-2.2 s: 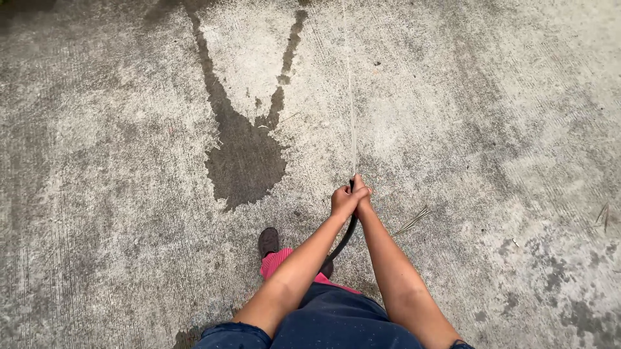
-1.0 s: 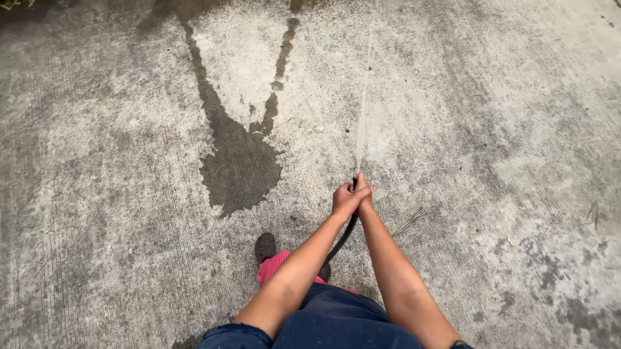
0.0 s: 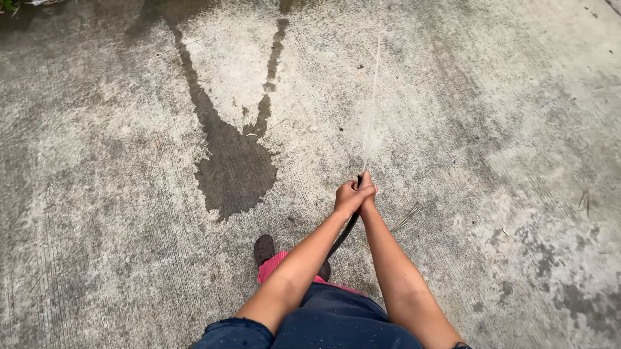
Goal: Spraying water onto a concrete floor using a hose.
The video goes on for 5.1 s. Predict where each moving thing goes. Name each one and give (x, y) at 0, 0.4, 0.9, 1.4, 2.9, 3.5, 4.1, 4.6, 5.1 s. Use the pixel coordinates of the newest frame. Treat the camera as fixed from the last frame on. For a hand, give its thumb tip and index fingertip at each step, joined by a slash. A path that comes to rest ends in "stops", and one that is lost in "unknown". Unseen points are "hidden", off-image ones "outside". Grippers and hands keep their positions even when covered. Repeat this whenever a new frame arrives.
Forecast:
black garden hose: (352, 223) (352, 222) (342, 220) (354, 214) (363, 213) stops
left hand: (374, 189)/(363, 191) (373, 187)/(366, 188) (354, 181)/(344, 186) (375, 179)/(362, 185) (410, 173)/(393, 166) stops
right hand: (364, 170)/(357, 177) (362, 169)/(358, 180) (341, 165)/(338, 176) (367, 162)/(358, 169) (399, 153)/(392, 166) stops

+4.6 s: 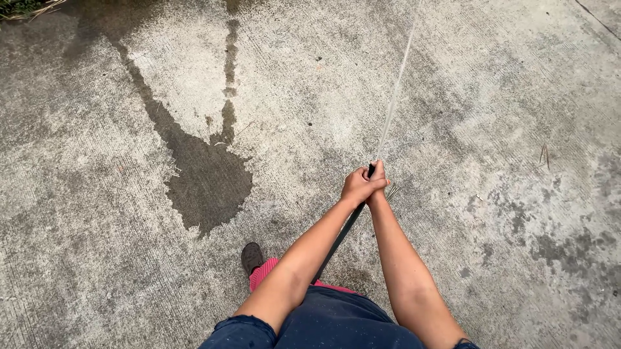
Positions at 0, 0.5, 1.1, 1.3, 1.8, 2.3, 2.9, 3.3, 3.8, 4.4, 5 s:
left hand: (388, 183)/(373, 178) (385, 183)/(370, 177) (383, 184)/(370, 179) (384, 184)/(370, 178) (386, 185)/(372, 176) (383, 184)/(369, 176) (381, 184)/(368, 176) (378, 184)/(365, 180) (375, 184)/(362, 182) (371, 183)/(358, 180) (367, 184)/(354, 181)
right hand: (378, 159)/(370, 168) (374, 159)/(369, 170) (373, 160)/(367, 171) (373, 160)/(367, 171) (374, 160)/(368, 170) (371, 160)/(366, 172) (370, 159)/(365, 169) (370, 160)/(361, 167) (366, 161)/(358, 169) (363, 161)/(355, 167) (356, 162)/(352, 172)

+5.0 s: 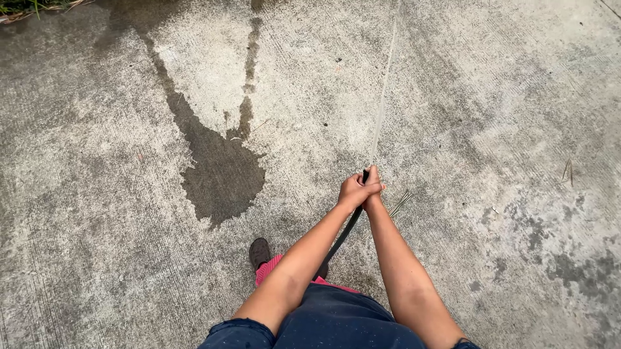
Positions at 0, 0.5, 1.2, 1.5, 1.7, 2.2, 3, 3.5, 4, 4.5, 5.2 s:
black garden hose: (350, 225) (349, 224) (347, 223) (346, 223) (345, 223) (340, 224) (335, 223) (335, 225) (332, 222) (337, 217) (354, 224)
left hand: (381, 187)/(368, 183) (377, 185)/(364, 184) (372, 185)/(360, 182) (371, 187)/(358, 183) (369, 186)/(358, 182) (360, 187)/(348, 187) (351, 185)/(342, 185) (349, 187)/(339, 185) (344, 184)/(335, 184) (355, 180)/(345, 180) (391, 188)/(380, 179)
right hand: (370, 164)/(365, 174) (366, 163)/(361, 175) (363, 164)/(355, 172) (362, 166)/(354, 174) (359, 165)/(353, 174) (350, 167)/(345, 178) (341, 167)/(335, 179) (338, 169)/(334, 181) (333, 167)/(329, 178) (346, 159)/(340, 169) (385, 166)/(377, 176)

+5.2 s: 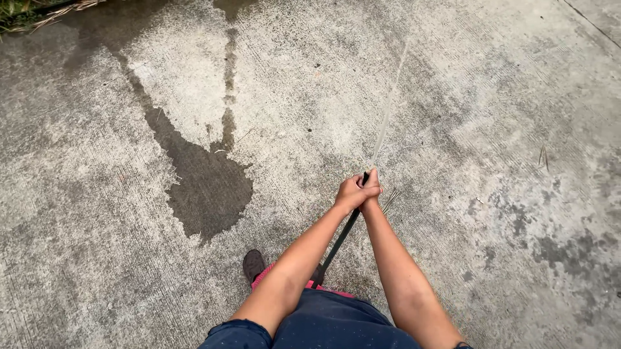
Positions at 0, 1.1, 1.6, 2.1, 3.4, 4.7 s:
black garden hose: (346, 228) (333, 242) (340, 237) (352, 236) (440, 324) outside
left hand: (380, 190)/(368, 181) (341, 204)/(333, 207) (355, 199)/(347, 200) (377, 198)/(366, 196) (497, 329)/(484, 319) outside
right hand: (372, 168)/(365, 179) (328, 188)/(324, 197) (345, 181)/(339, 192) (370, 178)/(360, 185) (490, 313)/(468, 314) outside

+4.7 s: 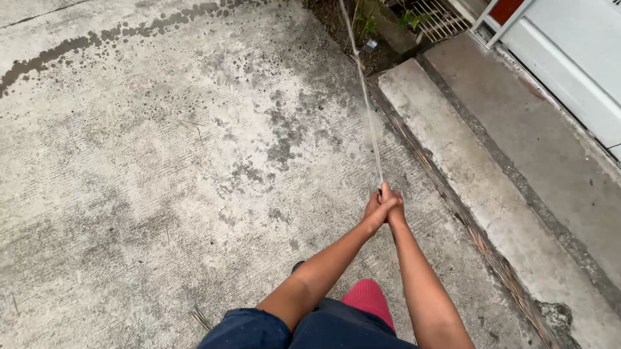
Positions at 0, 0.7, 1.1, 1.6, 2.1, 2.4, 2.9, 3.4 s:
black garden hose: (380, 199) (433, 171) (442, 178) (458, 187) (471, 184) (483, 171) (487, 154) (469, 164)
left hand: (399, 199)/(389, 195) (440, 133)/(424, 137) (449, 138)/(432, 141) (468, 142)/(447, 147) (481, 136)/(461, 142) (499, 121)/(480, 130) (502, 105)/(482, 112) (479, 119)/(463, 125)
right hand: (383, 183)/(381, 201) (415, 132)/(417, 138) (426, 133)/(424, 144) (446, 132)/(444, 147) (454, 125)/(450, 138) (471, 109)/(467, 127) (468, 99)/(466, 111) (452, 112)/(451, 126)

